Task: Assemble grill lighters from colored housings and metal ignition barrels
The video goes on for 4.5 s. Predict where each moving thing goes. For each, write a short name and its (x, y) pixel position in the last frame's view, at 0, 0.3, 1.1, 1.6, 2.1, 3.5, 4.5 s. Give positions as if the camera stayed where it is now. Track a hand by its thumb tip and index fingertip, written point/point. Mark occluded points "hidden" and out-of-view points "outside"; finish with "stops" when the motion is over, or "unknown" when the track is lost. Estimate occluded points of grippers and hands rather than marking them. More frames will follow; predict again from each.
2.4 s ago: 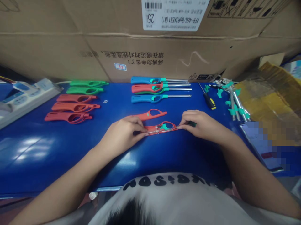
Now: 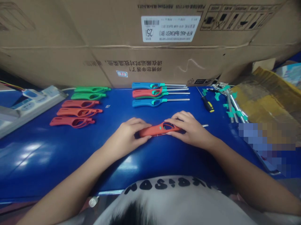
red lighter body with metal barrel: (162, 132) (162, 132) (162, 133) (161, 132) (163, 131) (163, 136) (158, 127)
red housing cover half: (158, 129) (157, 130) (158, 131) (158, 131) (158, 129) (157, 136) (153, 128)
left hand: (150, 135)/(153, 127) (150, 136)/(153, 125) (150, 137)/(152, 130) (148, 137)/(150, 130) (152, 134)/(152, 129) (156, 144)/(156, 136) (146, 133)/(148, 130)
right hand: (168, 133)/(163, 124) (168, 133)/(163, 126) (167, 134)/(165, 127) (167, 134)/(164, 125) (167, 132)/(169, 128) (168, 139)/(164, 133) (181, 123)/(179, 121)

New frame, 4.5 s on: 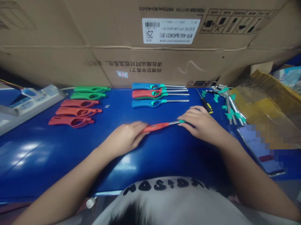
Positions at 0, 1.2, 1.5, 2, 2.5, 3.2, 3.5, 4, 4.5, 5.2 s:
red lighter body with metal barrel: (158, 128) (161, 135) (163, 131) (162, 130) (164, 130) (158, 135) (155, 136) (158, 133) (172, 134) (172, 133)
red housing cover half: (152, 128) (156, 135) (157, 131) (155, 131) (157, 130) (152, 135) (152, 135) (153, 134) (165, 134) (166, 133)
black and yellow screwdriver: (206, 104) (206, 104) (206, 104) (206, 104) (210, 102) (133, 108) (126, 107) (129, 102) (182, 106) (181, 114)
tiny metal screw: hidden hidden hidden hidden hidden hidden (100, 108) (107, 101) (157, 104) (151, 119)
left hand: (145, 133)/(147, 130) (151, 139)/(154, 136) (150, 136)/(149, 132) (148, 137)/(146, 133) (146, 135)/(150, 128) (147, 141)/(146, 136) (146, 141)/(146, 136) (147, 141)/(147, 135) (157, 142)/(159, 129) (152, 125)/(158, 124)
right hand: (180, 124)/(178, 122) (169, 136)/(168, 135) (173, 131)/(175, 130) (172, 129)/(172, 129) (203, 101)/(208, 98) (135, 106)/(134, 108) (123, 104)/(124, 109) (133, 99)/(135, 103) (189, 100)/(192, 106) (187, 105)/(183, 109)

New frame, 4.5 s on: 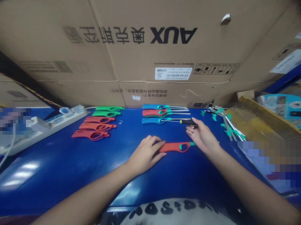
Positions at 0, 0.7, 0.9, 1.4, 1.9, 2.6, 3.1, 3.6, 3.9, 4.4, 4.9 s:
red lighter body with metal barrel: (179, 147) (179, 145) (179, 145) (179, 145) (179, 145) (179, 145) (179, 145) (179, 146) (173, 146) (173, 146) (172, 148)
black and yellow screwdriver: (186, 122) (185, 128) (184, 128) (183, 130) (192, 128) (188, 130) (194, 131) (190, 128) (182, 133) (179, 134) (178, 132)
tiny metal screw: (165, 121) (161, 132) (160, 134) (162, 137) (169, 139) (164, 141) (167, 144) (170, 151) (169, 154) (167, 154) hidden
left hand: (166, 154)/(167, 142) (162, 136)/(166, 137) (162, 136)/(165, 137) (162, 137)/(164, 139) (164, 141)/(163, 142) (166, 143)/(165, 144) (168, 145)/(168, 148) (171, 154)/(169, 155) (171, 159)/(170, 160) (169, 157)/(168, 158) (162, 155)/(165, 143)
right hand: (191, 117)/(194, 123) (189, 121)/(186, 125) (188, 121)/(186, 126) (188, 123)/(185, 127) (198, 117)/(195, 124) (193, 120)/(189, 127) (201, 127)/(196, 123) (186, 127)/(187, 116) (179, 142)/(176, 119) (175, 138)/(177, 123) (174, 134)/(178, 121)

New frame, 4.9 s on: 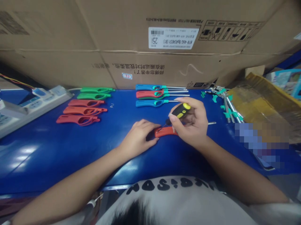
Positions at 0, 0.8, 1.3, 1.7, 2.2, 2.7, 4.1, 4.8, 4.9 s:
black and yellow screwdriver: (176, 115) (174, 118) (173, 119) (172, 119) (171, 121) (164, 117) (166, 115) (165, 115) (165, 118)
right hand: (170, 117)/(177, 101) (167, 122)/(174, 104) (166, 124)/(172, 106) (165, 125)/(170, 107) (160, 128)/(162, 109) (165, 118)/(152, 103) (169, 115)/(156, 102) (168, 117)/(154, 102) (163, 122)/(154, 109)

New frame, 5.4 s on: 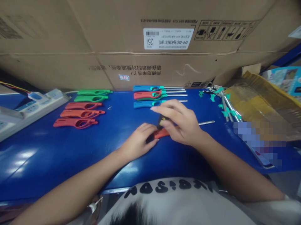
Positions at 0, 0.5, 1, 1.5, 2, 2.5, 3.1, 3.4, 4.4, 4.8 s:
red lighter body with metal barrel: (164, 133) (165, 133) (168, 131) (165, 133) (163, 134) (166, 132) (165, 133) (159, 136) (190, 124) (170, 130)
black and yellow screwdriver: (161, 122) (161, 121) (160, 125) (160, 117) (164, 121) (162, 116) (159, 124) (156, 126) (175, 111) (184, 104)
right hand: (161, 122)/(152, 110) (162, 123)/(150, 112) (155, 130)/(149, 117) (164, 117)/(148, 106) (158, 124)/(152, 112) (166, 116)/(150, 106) (163, 123)/(150, 121) (154, 130)/(148, 123) (156, 133)/(142, 131) (188, 100)/(182, 90)

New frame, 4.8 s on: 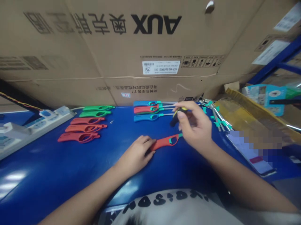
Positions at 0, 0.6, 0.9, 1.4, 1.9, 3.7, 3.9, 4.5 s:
red lighter body with metal barrel: (168, 141) (164, 139) (153, 120) (150, 115) stops
red housing cover half: (162, 143) (158, 139) (147, 120) (146, 115) stops
black and yellow screwdriver: (175, 118) (202, 110) (197, 117) (195, 116) (195, 117) (197, 115) stops
green lighter housing: (98, 109) (98, 109) (98, 109) (98, 109) (98, 109) hidden (102, 98) (159, 137)
left hand: (153, 151)/(158, 143) (151, 143)/(155, 137) (143, 124)/(144, 119) (142, 117)/(142, 112) (141, 118)/(142, 112) unknown
right hand: (179, 115)/(173, 107) (195, 111)/(193, 109) (195, 121)/(191, 118) (192, 120)/(190, 118) (193, 120)/(190, 117) (193, 118)/(192, 114) (193, 118)/(192, 115) (172, 144)/(167, 144)

